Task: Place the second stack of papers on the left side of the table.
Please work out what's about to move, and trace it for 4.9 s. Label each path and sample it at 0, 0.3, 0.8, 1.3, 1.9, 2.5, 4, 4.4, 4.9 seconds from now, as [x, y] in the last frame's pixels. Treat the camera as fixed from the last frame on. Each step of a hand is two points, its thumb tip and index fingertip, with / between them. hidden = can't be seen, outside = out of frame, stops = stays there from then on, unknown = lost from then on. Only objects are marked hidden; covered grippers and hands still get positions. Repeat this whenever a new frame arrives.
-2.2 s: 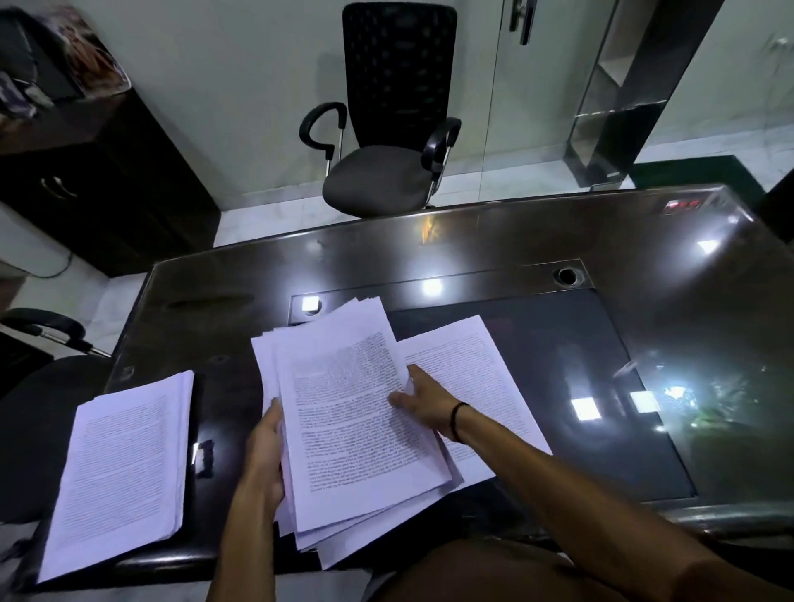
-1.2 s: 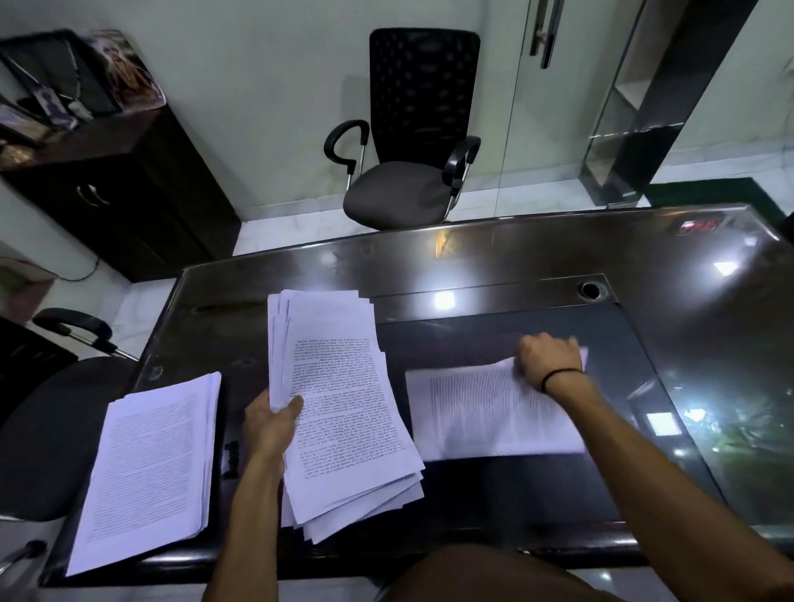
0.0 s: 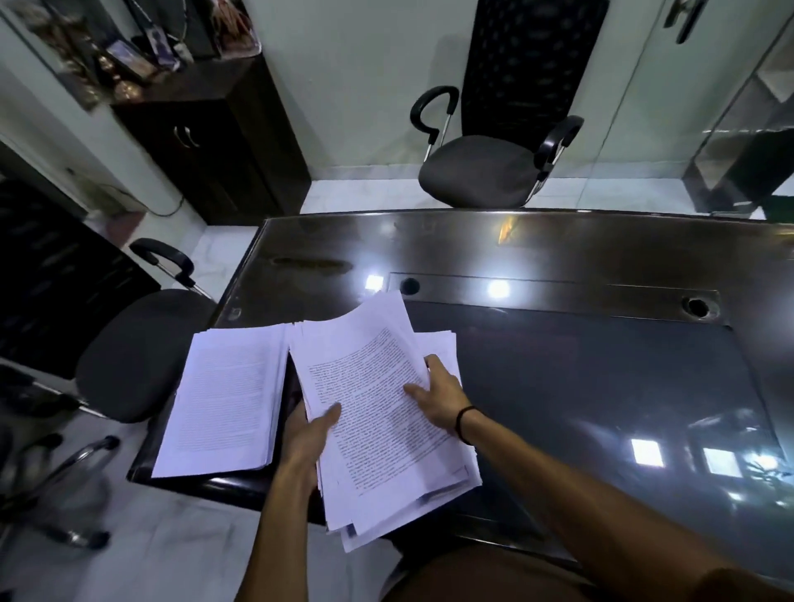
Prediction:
loose stack of printed papers: [375, 416] [322, 427] [303, 424] [298, 414] [350, 414] [317, 429] [367, 397] [379, 361] [420, 349]
printed paper sheet: [440, 354] [440, 354] [405, 405] [438, 383] [387, 398] hidden hidden hidden hidden
left hand: [337, 400]/[337, 390] [274, 432]/[265, 415] [262, 431]/[253, 416] [261, 413]/[254, 397] [315, 390]/[315, 366] [271, 428]/[275, 417] [365, 359]/[372, 354] [330, 355]/[327, 345] [374, 349]/[370, 332]
right hand: [404, 383]/[414, 370] [417, 403]/[447, 376] [425, 410]/[456, 384] [453, 328]/[444, 332] [332, 366]/[333, 383] [339, 400]/[351, 384] [377, 339]/[377, 338] [461, 245]/[446, 273] [454, 330]/[450, 319]

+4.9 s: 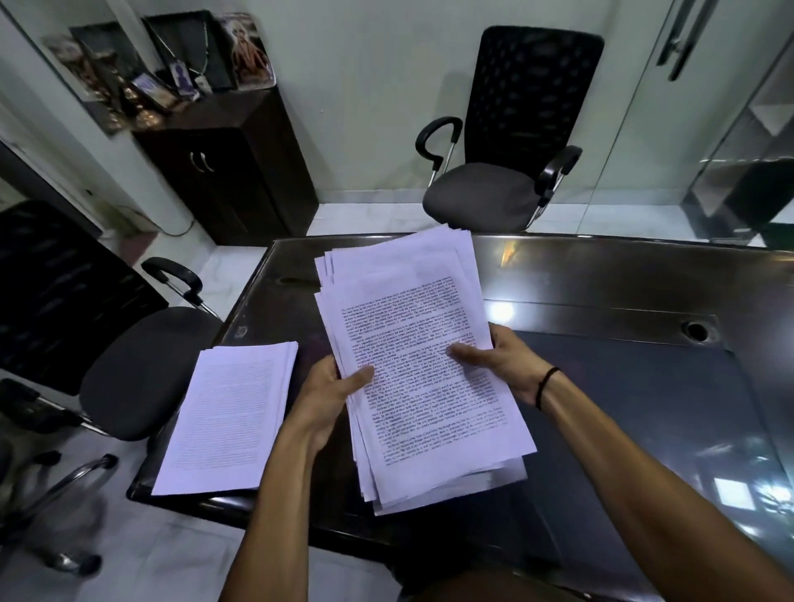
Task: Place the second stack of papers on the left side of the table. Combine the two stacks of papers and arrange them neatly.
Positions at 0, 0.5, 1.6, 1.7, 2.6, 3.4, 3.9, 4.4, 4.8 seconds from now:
loose stack of printed papers: [419, 369] [467, 306] [484, 341] [480, 342] [263, 403] [239, 413] [231, 411] [247, 398] [361, 367]
left hand: [375, 369]/[371, 352] [416, 340]/[409, 339] [449, 319]/[434, 320] [461, 346]/[433, 331] [218, 411]/[221, 386] [211, 422]/[203, 396] [211, 421]/[204, 395] [220, 398]/[230, 389] [332, 368]/[336, 349]
right hand: [452, 350]/[449, 340] [503, 326]/[513, 338] [510, 324]/[520, 325] [512, 363]/[520, 350] [302, 405]/[300, 390] [249, 411]/[269, 413] [236, 414]/[255, 410] [268, 392]/[274, 382] [394, 370]/[401, 350]

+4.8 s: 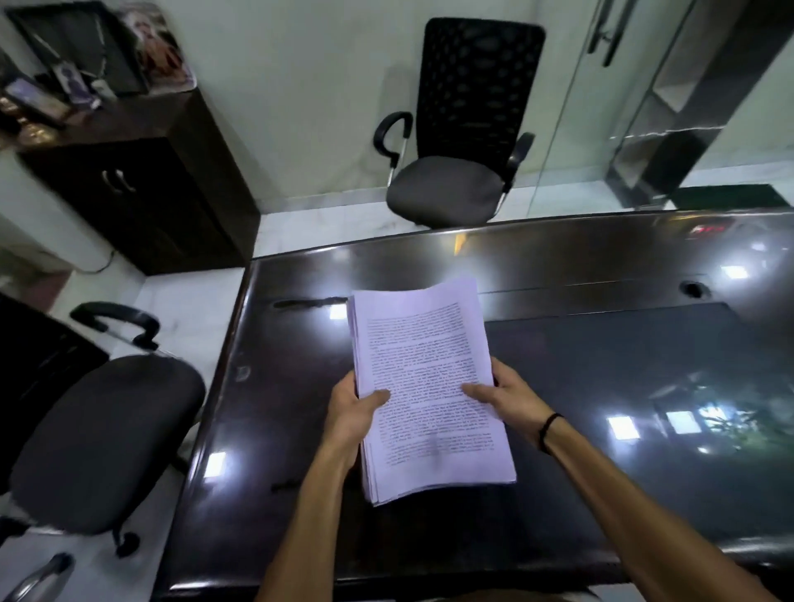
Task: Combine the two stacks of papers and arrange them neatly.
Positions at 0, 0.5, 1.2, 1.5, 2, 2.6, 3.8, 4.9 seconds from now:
loose stack of printed papers: [426, 389] [602, 276] [640, 314] [638, 316] [631, 322] [599, 310] [614, 313] [581, 309]
left hand: [392, 396]/[390, 374] [549, 317]/[537, 307] [593, 265]/[580, 286] [602, 265]/[571, 284] [610, 289]/[618, 281] [542, 316]/[528, 305] [553, 301]/[543, 314] [510, 312]/[508, 301]
right hand: [467, 384]/[465, 361] [652, 313]/[659, 295] [676, 259]/[673, 279] [656, 294]/[664, 284] [658, 299]/[665, 282] [655, 303]/[648, 300] [670, 279]/[660, 295] [642, 295]/[633, 291]

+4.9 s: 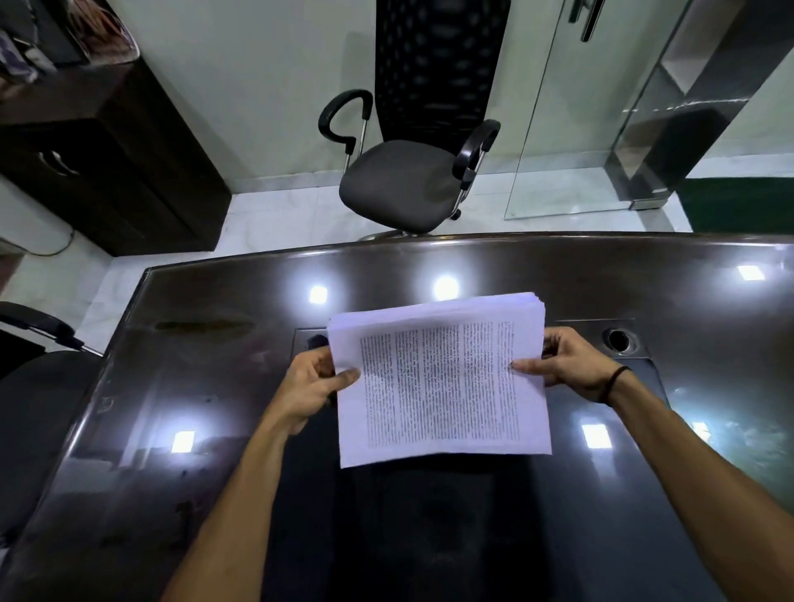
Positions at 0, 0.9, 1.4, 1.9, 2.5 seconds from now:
loose stack of printed papers: [440, 381] [406, 502] [447, 472] [444, 437] [445, 376]
left hand: [359, 377]/[359, 363] [331, 448]/[339, 400] [352, 466]/[370, 439] [386, 450]/[386, 415] [406, 384]/[401, 367]
right hand: [514, 371]/[511, 362] [441, 460]/[446, 401] [492, 459]/[483, 425] [503, 406]/[494, 390] [483, 383]/[483, 363]

